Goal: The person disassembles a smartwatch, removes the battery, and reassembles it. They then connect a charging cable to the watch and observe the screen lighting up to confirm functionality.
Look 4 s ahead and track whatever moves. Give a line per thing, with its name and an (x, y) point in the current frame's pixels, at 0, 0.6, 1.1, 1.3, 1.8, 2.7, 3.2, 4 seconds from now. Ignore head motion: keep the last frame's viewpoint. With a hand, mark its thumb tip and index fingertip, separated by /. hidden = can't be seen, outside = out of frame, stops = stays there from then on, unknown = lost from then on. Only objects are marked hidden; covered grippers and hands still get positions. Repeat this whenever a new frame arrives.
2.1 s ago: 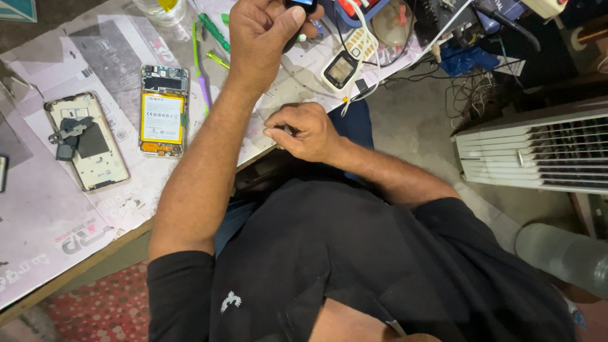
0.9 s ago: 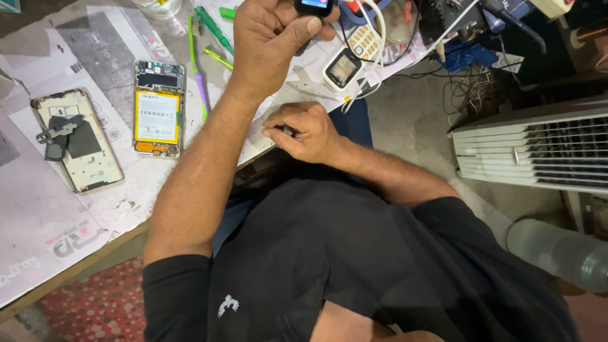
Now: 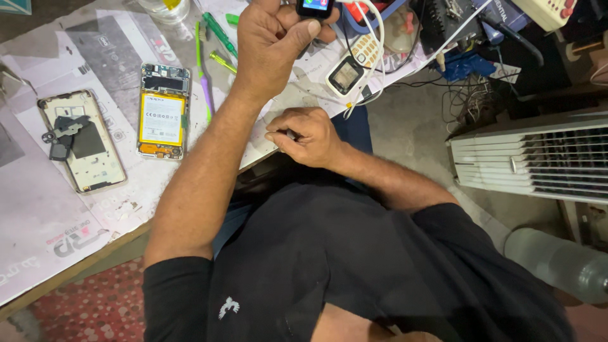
left hand: (316, 24)/outside (313, 24)/outside (313, 21)/(302, 37) (314, 21)/(293, 41) (313, 19)/(292, 39) (313, 20)/(305, 32) (313, 21)/(308, 28) (313, 21)/(305, 40)

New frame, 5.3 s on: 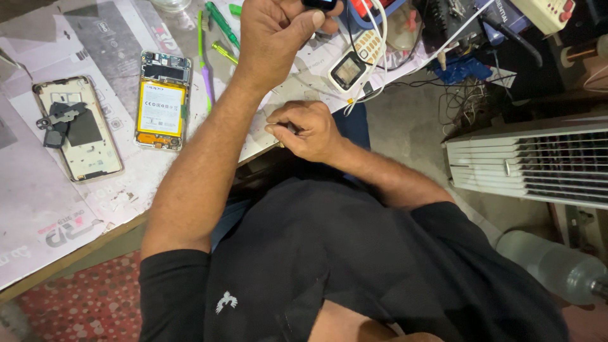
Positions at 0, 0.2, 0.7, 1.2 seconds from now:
left hand: (320, 14)/(296, 30) (320, 13)/(297, 34) (318, 13)/(298, 32) (318, 14)/(310, 27)

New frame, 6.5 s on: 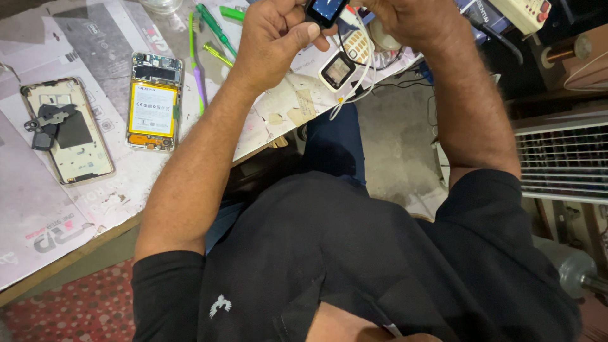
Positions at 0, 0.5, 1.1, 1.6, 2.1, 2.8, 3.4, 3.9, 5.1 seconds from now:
white charging cable: hidden hidden (366, 25) (372, 25) (378, 28) (379, 31) (380, 31) stops
left hand: (319, 28)/(326, 3) (318, 29)/(327, 5) (315, 23)/(323, 21) (318, 21)/outside (322, 23)/outside (321, 23)/(324, 1) (322, 24)/outside (324, 24)/outside (323, 24)/(325, 7)

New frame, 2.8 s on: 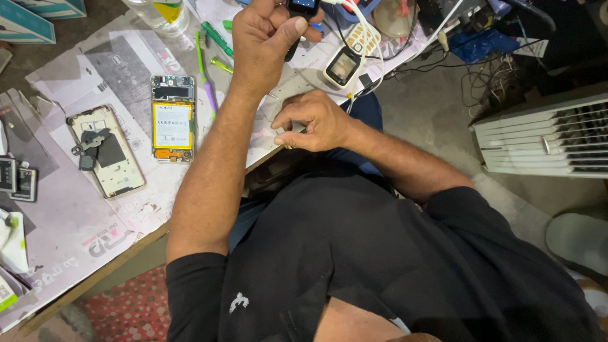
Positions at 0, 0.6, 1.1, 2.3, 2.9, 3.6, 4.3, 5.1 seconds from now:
left hand: (304, 20)/outside (304, 21)/outside (305, 21)/outside (305, 21)/(305, 5) (304, 21)/(306, 4) (303, 22)/(306, 10) (301, 22)/(304, 9) (300, 23)/(289, 32)

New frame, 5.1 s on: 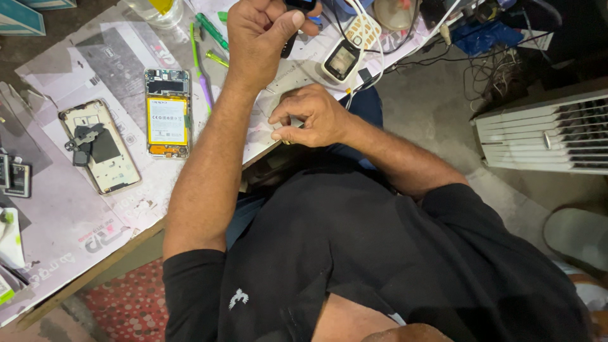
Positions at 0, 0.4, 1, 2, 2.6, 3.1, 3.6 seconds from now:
white charging cable: (363, 15) (363, 16) (363, 16) (357, 20) (374, 7) stops
left hand: (301, 14)/(289, 23) (300, 14)/(287, 28) (301, 14)/(286, 29) (305, 16)/(296, 18) outside unknown

